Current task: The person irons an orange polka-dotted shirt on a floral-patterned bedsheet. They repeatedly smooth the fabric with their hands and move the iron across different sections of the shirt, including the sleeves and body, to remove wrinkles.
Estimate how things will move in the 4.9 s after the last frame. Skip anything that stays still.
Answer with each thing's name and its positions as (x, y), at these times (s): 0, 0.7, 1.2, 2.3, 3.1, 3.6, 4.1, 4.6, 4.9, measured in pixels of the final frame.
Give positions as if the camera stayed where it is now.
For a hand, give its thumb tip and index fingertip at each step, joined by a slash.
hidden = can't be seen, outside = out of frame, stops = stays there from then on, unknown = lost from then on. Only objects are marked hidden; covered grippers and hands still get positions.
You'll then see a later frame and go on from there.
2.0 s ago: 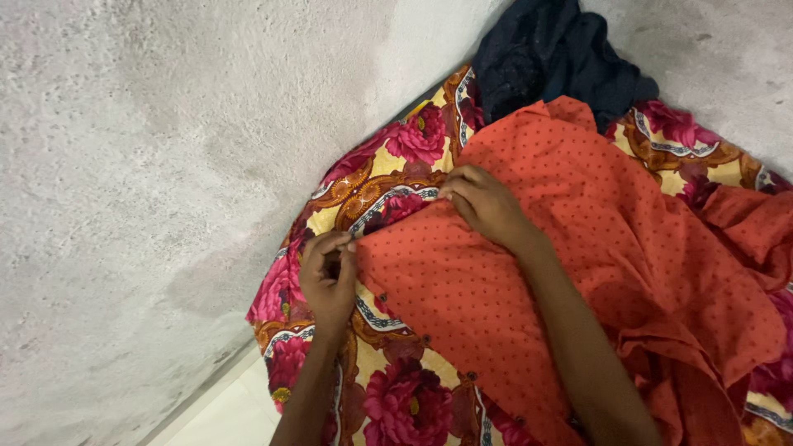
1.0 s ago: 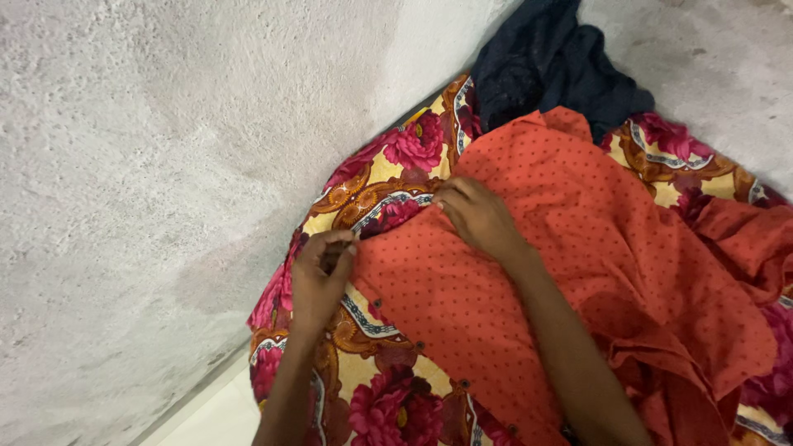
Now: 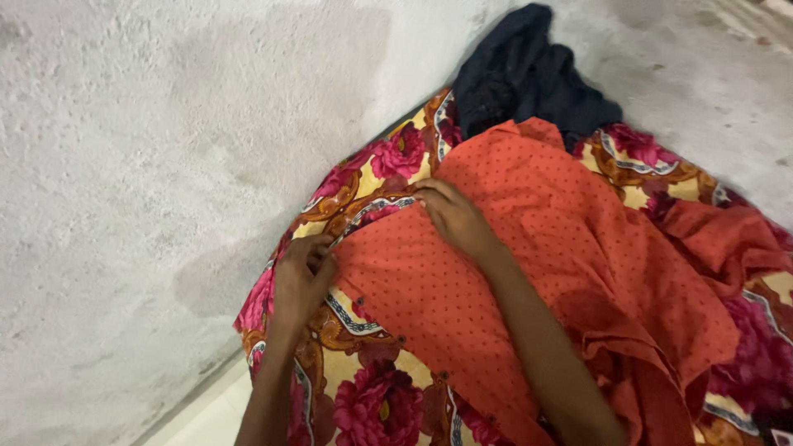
orange polka-dotted shirt: (539, 266) (522, 283) (530, 289) (547, 300) (544, 302) (545, 304) (556, 287) stops
left hand: (329, 258)/(325, 238) (437, 293)/(422, 261) (476, 334)/(465, 258) (481, 444)/(507, 431) outside/(501, 438) outside/(491, 445) outside outside outside
right hand: (425, 204)/(419, 195) (516, 340)/(527, 309) (548, 394)/(591, 343) outside outside outside outside outside outside

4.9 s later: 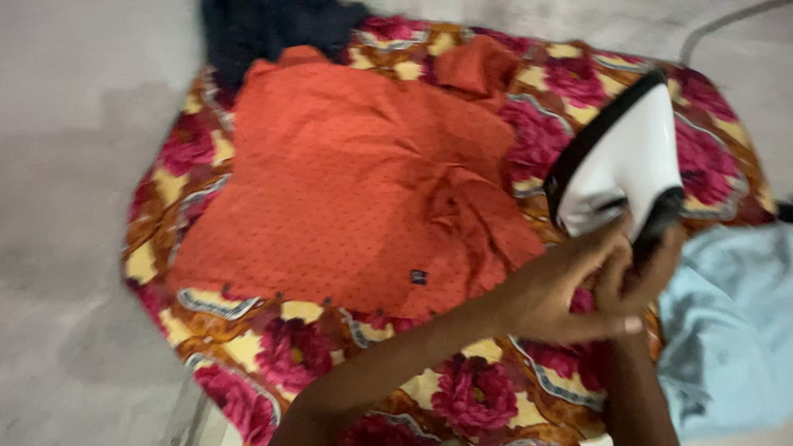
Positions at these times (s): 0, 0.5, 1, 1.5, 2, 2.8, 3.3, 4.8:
white and black iron: (619, 167) (402, 267) (403, 265) (323, 255) (248, 242) (337, 267) (338, 236) (412, 244)
left hand: (630, 333)/(618, 211) (392, 363)/(383, 256) (256, 272)/(200, 238) (243, 287)/(160, 247) (246, 290)/(149, 253) (247, 299)/(141, 258) (241, 297)/(135, 257) (223, 200)/(216, 178)
right hand: (613, 238)/(643, 219) (414, 273)/(421, 239) (373, 260)/(408, 239) (290, 253)/(325, 224) (193, 236)/(241, 211) (302, 269)/(331, 236) (306, 227)/(348, 209) (380, 220)/(425, 221)

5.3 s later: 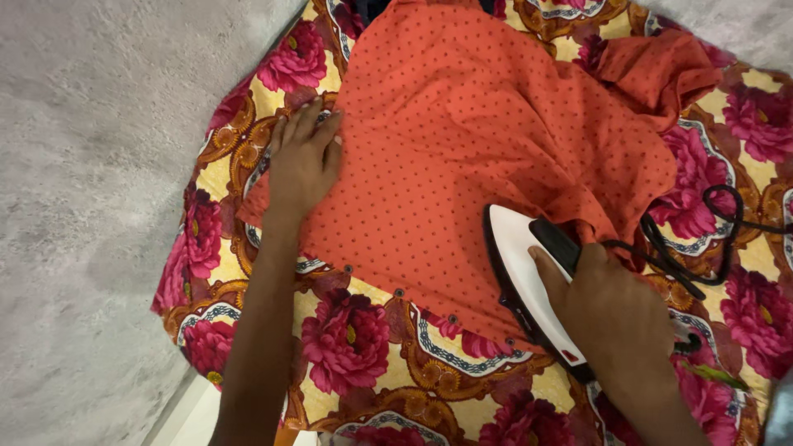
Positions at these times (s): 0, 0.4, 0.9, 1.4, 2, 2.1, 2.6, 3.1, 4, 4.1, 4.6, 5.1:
white and black iron: (540, 285) (515, 254) (499, 283) (451, 276) (381, 244) (376, 240) (476, 254) (525, 287) outside outside outside outside
left hand: (336, 140)/(337, 115) (337, 139)/(338, 116) (337, 139)/(337, 114) (337, 139)/(336, 111) (328, 138)/(331, 114) (329, 138)/(331, 114) (336, 145)/(336, 116) (349, 152)/(347, 120) (649, 353)/(677, 298) (646, 353)/(679, 300) (624, 353)/(654, 314) (616, 348)/(644, 312)
right hand: (537, 257)/(592, 284) (512, 221)/(561, 244) (503, 294)/(536, 265) (441, 281)/(487, 258) (356, 238)/(408, 223) (349, 234)/(401, 218) (466, 219)/(510, 235) (531, 269)/(581, 292) outside outside outside outside

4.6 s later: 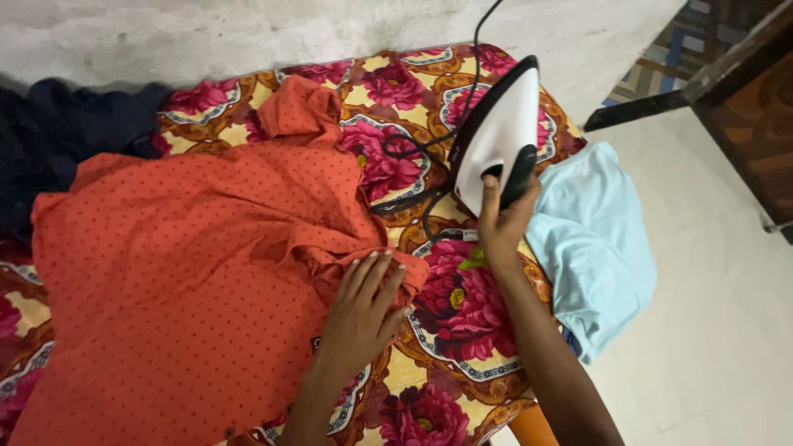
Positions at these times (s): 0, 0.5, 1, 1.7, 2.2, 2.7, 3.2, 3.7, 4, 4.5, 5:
orange polka-dotted shirt: (211, 285) (211, 285) (211, 285) (211, 285) (211, 285) (227, 298) (218, 301) (208, 295) (216, 291) (212, 298) (207, 295)
white and black iron: (499, 146) (490, 163) (494, 167) (474, 194) stops
left hand: (407, 308)/(400, 267) (403, 308)/(396, 270) (401, 308)/(395, 271) (404, 313)/(394, 286) (310, 351)/(296, 316) (143, 432)/(107, 410) (150, 426)/(118, 403) (284, 390)/(268, 345) (283, 385)/(273, 347) (284, 386)/(281, 352) (279, 429)/(260, 371)
right hand: (491, 181)/(516, 170) (467, 196)/(486, 196) (462, 201)/(501, 196) (387, 287)/(391, 269) (381, 322)/(378, 287) (371, 299)/(368, 265) (381, 255)/(372, 246) (315, 385)/(292, 366) (383, 312)/(371, 283) (431, 293)/(428, 281) (279, 386)/(262, 369)

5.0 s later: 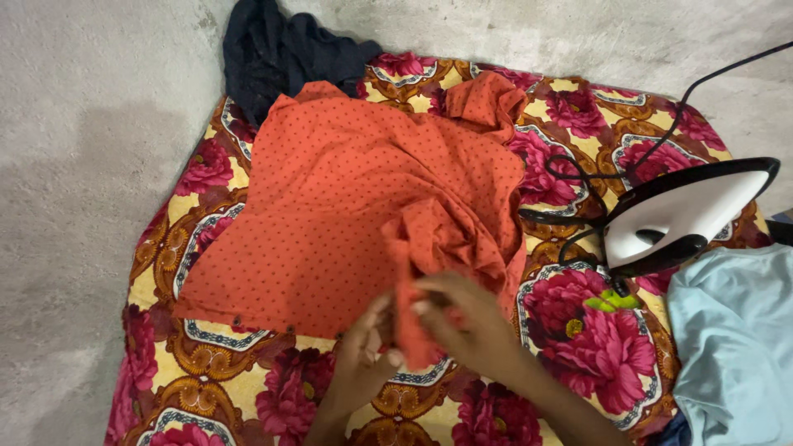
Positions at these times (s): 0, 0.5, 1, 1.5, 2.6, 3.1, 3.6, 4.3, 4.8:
orange polka-dotted shirt: (372, 217) (375, 217) (377, 222) (384, 223) (391, 220) (392, 218) (385, 221) stops
left hand: (408, 344)/(401, 293) (274, 276)/(280, 258) (263, 299)/(226, 271) (268, 351)/(237, 321) (172, 308)/(189, 298) (182, 310)/(195, 285) (176, 293)/(178, 300) (176, 343)/(173, 331) (211, 310)/(212, 319)
right hand: (420, 310)/(413, 289) (458, 264)/(463, 229) (491, 258)/(481, 248) (458, 259)/(453, 238) (442, 226)/(438, 218) (442, 219)/(437, 213) (439, 223)/(438, 212) (463, 267)/(462, 241) (423, 235)/(415, 217)

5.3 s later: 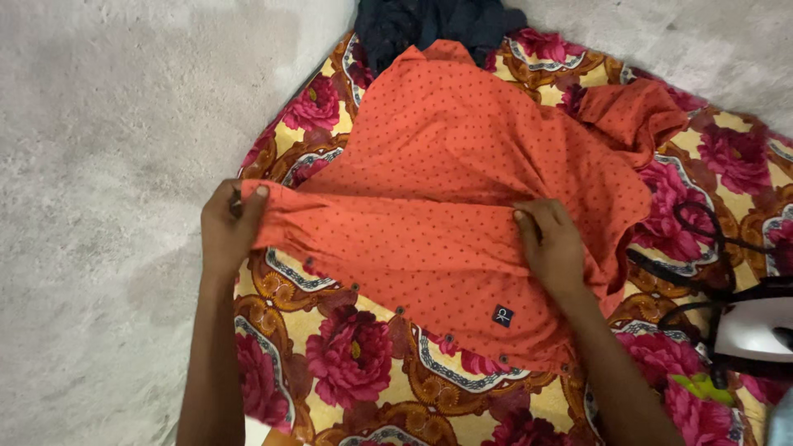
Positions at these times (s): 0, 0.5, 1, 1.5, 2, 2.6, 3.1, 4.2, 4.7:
left hand: (260, 190)/(260, 191) (278, 191)/(258, 174) (435, 297)/(437, 275) (503, 255)/(493, 233) (503, 218)/(494, 218) (518, 209)/(492, 220) (505, 208)/(492, 204) (300, 184)/(300, 171) (445, 249)/(445, 222)
right hand: (518, 213)/(518, 206) (523, 219)/(526, 210) (572, 309)/(584, 283) (584, 313)/(585, 302) (583, 319)/(591, 305) (589, 321)/(593, 308) (577, 326)/(586, 316) (507, 255)/(522, 214) (539, 282)/(565, 238)

